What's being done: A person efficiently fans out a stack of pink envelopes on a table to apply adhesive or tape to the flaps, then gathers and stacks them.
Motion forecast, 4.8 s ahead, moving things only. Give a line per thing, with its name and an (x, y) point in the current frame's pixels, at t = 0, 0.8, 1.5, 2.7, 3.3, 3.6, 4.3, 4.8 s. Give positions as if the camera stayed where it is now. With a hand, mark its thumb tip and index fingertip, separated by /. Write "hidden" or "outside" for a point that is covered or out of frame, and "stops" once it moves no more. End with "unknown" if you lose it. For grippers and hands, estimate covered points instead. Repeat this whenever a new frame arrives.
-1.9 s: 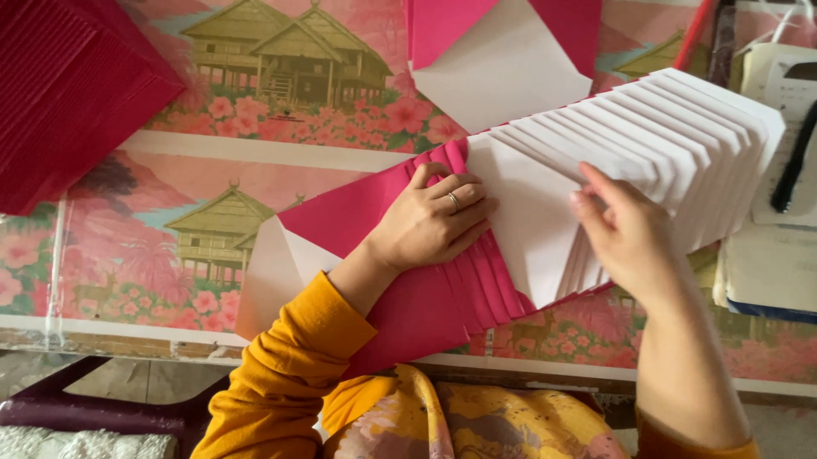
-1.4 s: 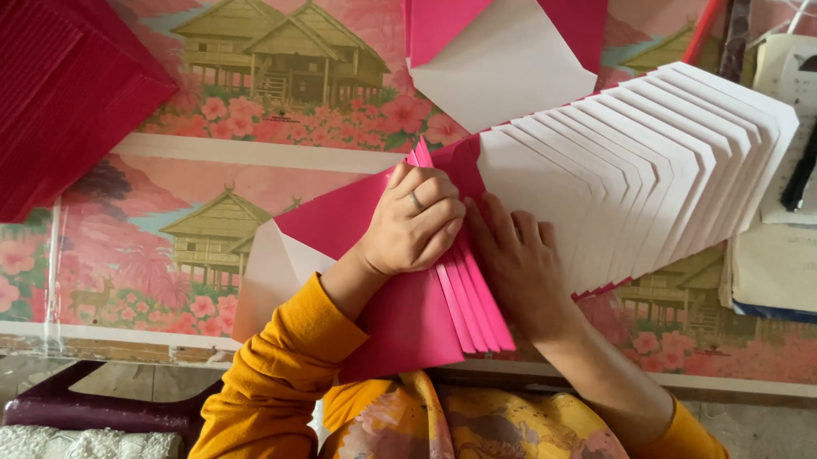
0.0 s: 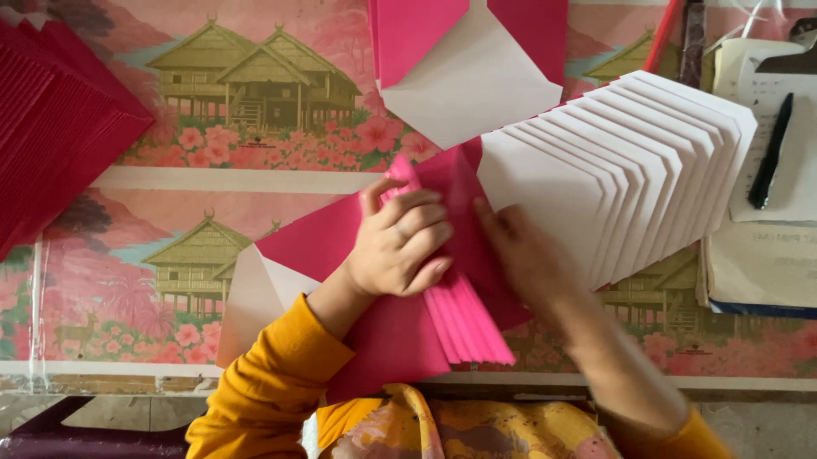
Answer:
stack of pink envelopes: (485, 232) (494, 231) (495, 234) (503, 234) (490, 232) (498, 229) (499, 231) (493, 236)
left hand: (450, 267)/(450, 234) (460, 263)/(467, 239) (512, 234)/(511, 209) (536, 212)/(546, 177) (549, 216)/(552, 180) (554, 207)/(555, 179) (563, 204)/(571, 179) (569, 200)/(589, 164)
right hand: (473, 217)/(487, 225) (499, 233)/(486, 204) (547, 208)/(531, 195) (638, 174)/(638, 143) (634, 175)/(618, 168) (642, 179)/(614, 144) (648, 182)/(628, 150) (679, 162)/(683, 131)

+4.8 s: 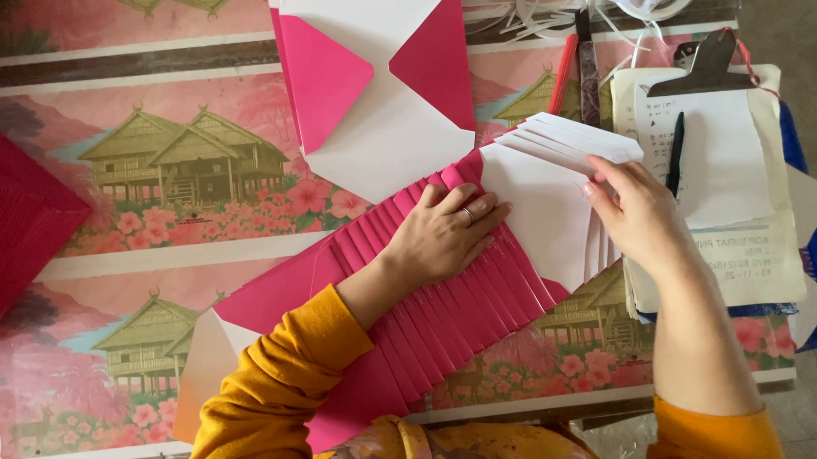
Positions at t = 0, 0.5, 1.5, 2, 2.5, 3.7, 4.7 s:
stack of pink envelopes: (431, 277) (431, 281) (429, 281) (427, 281) (428, 282) (386, 336) (434, 305)
left hand: (493, 237)/(506, 203) (500, 227)/(509, 205) (517, 223)/(528, 201) (529, 221)/(540, 189) (536, 210)/(526, 209) (343, 365)/(329, 328) (362, 326)/(290, 244)
right hand: (589, 190)/(590, 160) (531, 248)/(512, 240) (622, 172)/(605, 144) (617, 176)/(610, 153) (544, 224)/(532, 219) (523, 247)/(501, 240) (516, 346)/(623, 292)

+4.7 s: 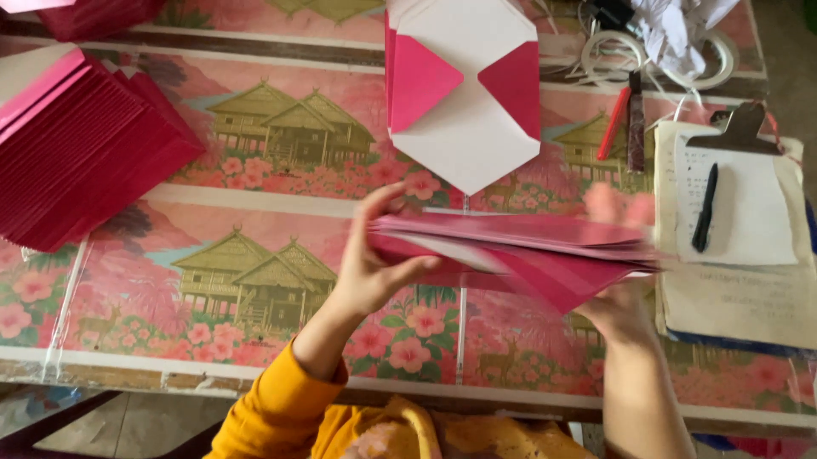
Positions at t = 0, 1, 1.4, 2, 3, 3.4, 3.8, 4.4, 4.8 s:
stack of pink envelopes: (511, 249) (472, 224) (476, 210) (555, 262) (35, 112) (41, 127) stops
stack of unfolded pink and white envelopes: (465, 83) (465, 83) (465, 83) (465, 83) (465, 83) (465, 70) (458, 62) (467, 206) (466, 221)
left hand: (438, 265)/(396, 182) (438, 262)/(397, 235) (473, 271)/(453, 213) (417, 255)/(409, 230) outside outside/(14, 252) (275, 146)/(278, 145) (428, 182)/(413, 159) (419, 200)/(428, 170)
right hand: (581, 288)/(690, 230) (452, 255)/(453, 215) (493, 235)/(498, 199) (651, 244)/(655, 208) (572, 62)/(583, 30) (505, 67)/(526, 66) (501, 54)/(527, 47) (502, 217)/(518, 211) (531, 175)/(527, 181)

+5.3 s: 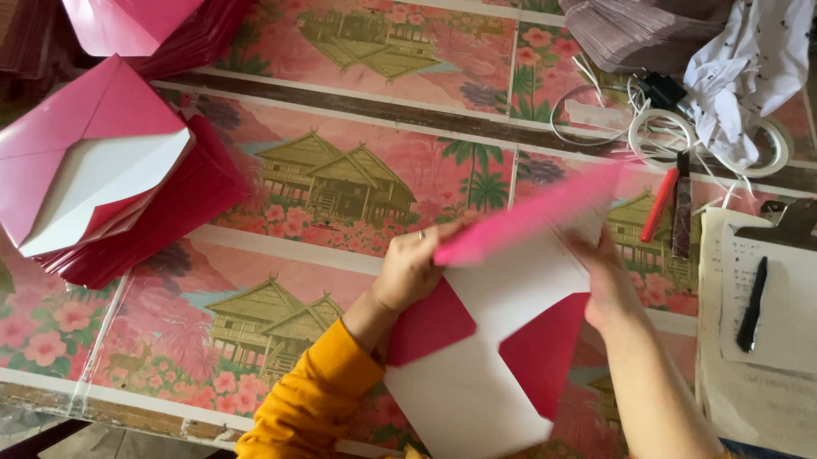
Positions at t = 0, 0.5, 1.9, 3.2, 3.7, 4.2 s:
stack of unfolded pink and white envelopes: (495, 306) (499, 250) (498, 248) (495, 257) (495, 256) (491, 262)
left hand: (450, 253)/(458, 230) (460, 194)/(442, 177) (448, 113)/(442, 118) (449, 118)/(440, 122) (443, 114)/(435, 119) (451, 123)/(424, 102)
right hand: (549, 222)/(572, 203) (542, 112)/(570, 75) (510, 136)/(530, 115) (507, 146)/(528, 121) (508, 149)/(532, 127) (509, 158)/(530, 140)

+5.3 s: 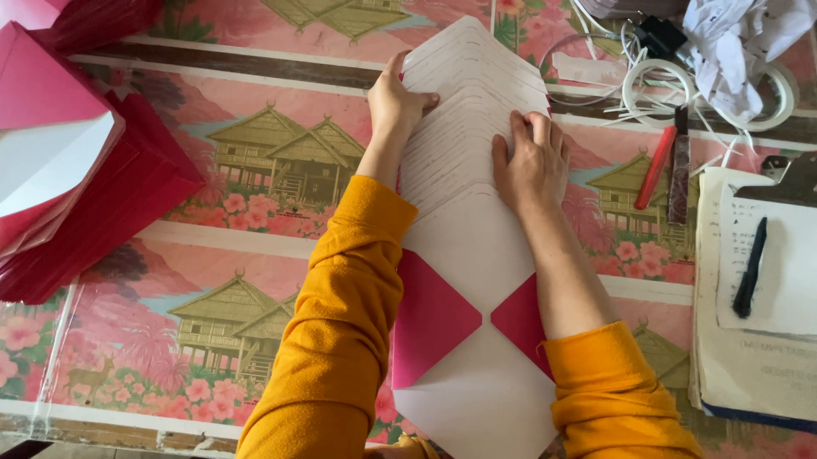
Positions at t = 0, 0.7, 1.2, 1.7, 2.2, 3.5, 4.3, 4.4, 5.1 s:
stack of unfolded pink and white envelopes: (477, 249) (479, 248) (481, 255) (481, 259) (482, 267) (479, 289) (481, 270) (482, 260) (479, 227)
left hand: (434, 102)/(408, 53) (499, 315)/(501, 271) (497, 327)/(500, 285) (496, 334)/(501, 290) (495, 346)/(501, 303) (496, 376)/(498, 331) (489, 338)/(510, 296) (493, 328)/(511, 285) (491, 268)/(494, 219)
right hand: (499, 142)/(514, 116) (502, 146)/(512, 128) (511, 166)/(516, 148) (514, 177)/(518, 160) (511, 193)/(514, 174) (507, 236)/(515, 214) (532, 158)/(566, 148) (538, 146)/(560, 133) (515, 204)/(525, 179)

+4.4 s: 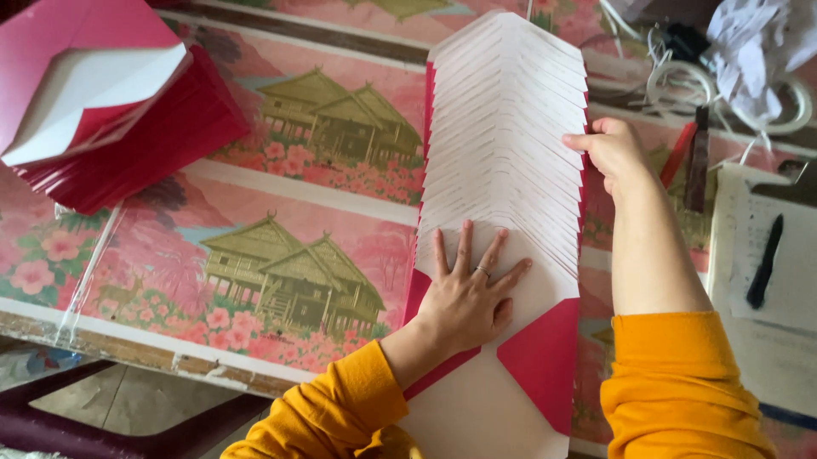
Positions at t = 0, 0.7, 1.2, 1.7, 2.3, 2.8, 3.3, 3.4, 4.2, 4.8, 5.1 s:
stack of unfolded pink and white envelopes: (498, 242) (498, 209) (499, 211) (499, 217) (498, 226) (497, 228) (498, 229) (499, 227) (497, 235) (500, 242) (500, 245)
left hand: (505, 302)/(526, 262) (507, 246)/(513, 199) (508, 246)/(513, 204) (510, 248)/(513, 208) (515, 259)/(501, 204) (516, 262)/(500, 206) (516, 260)/(499, 207) (516, 261)/(499, 208) (515, 270)/(498, 215) (513, 284)/(504, 239) (513, 290)/(504, 245)
right hand: (559, 140)/(581, 132) (534, 191)/(545, 168) (558, 172)/(563, 172) (562, 185)/(563, 173) (540, 225)/(548, 203) (538, 221)/(550, 198) (559, 200)/(558, 192) (557, 204)/(557, 196) (564, 210)/(561, 198) (550, 245)/(553, 228) (541, 257)/(550, 233)

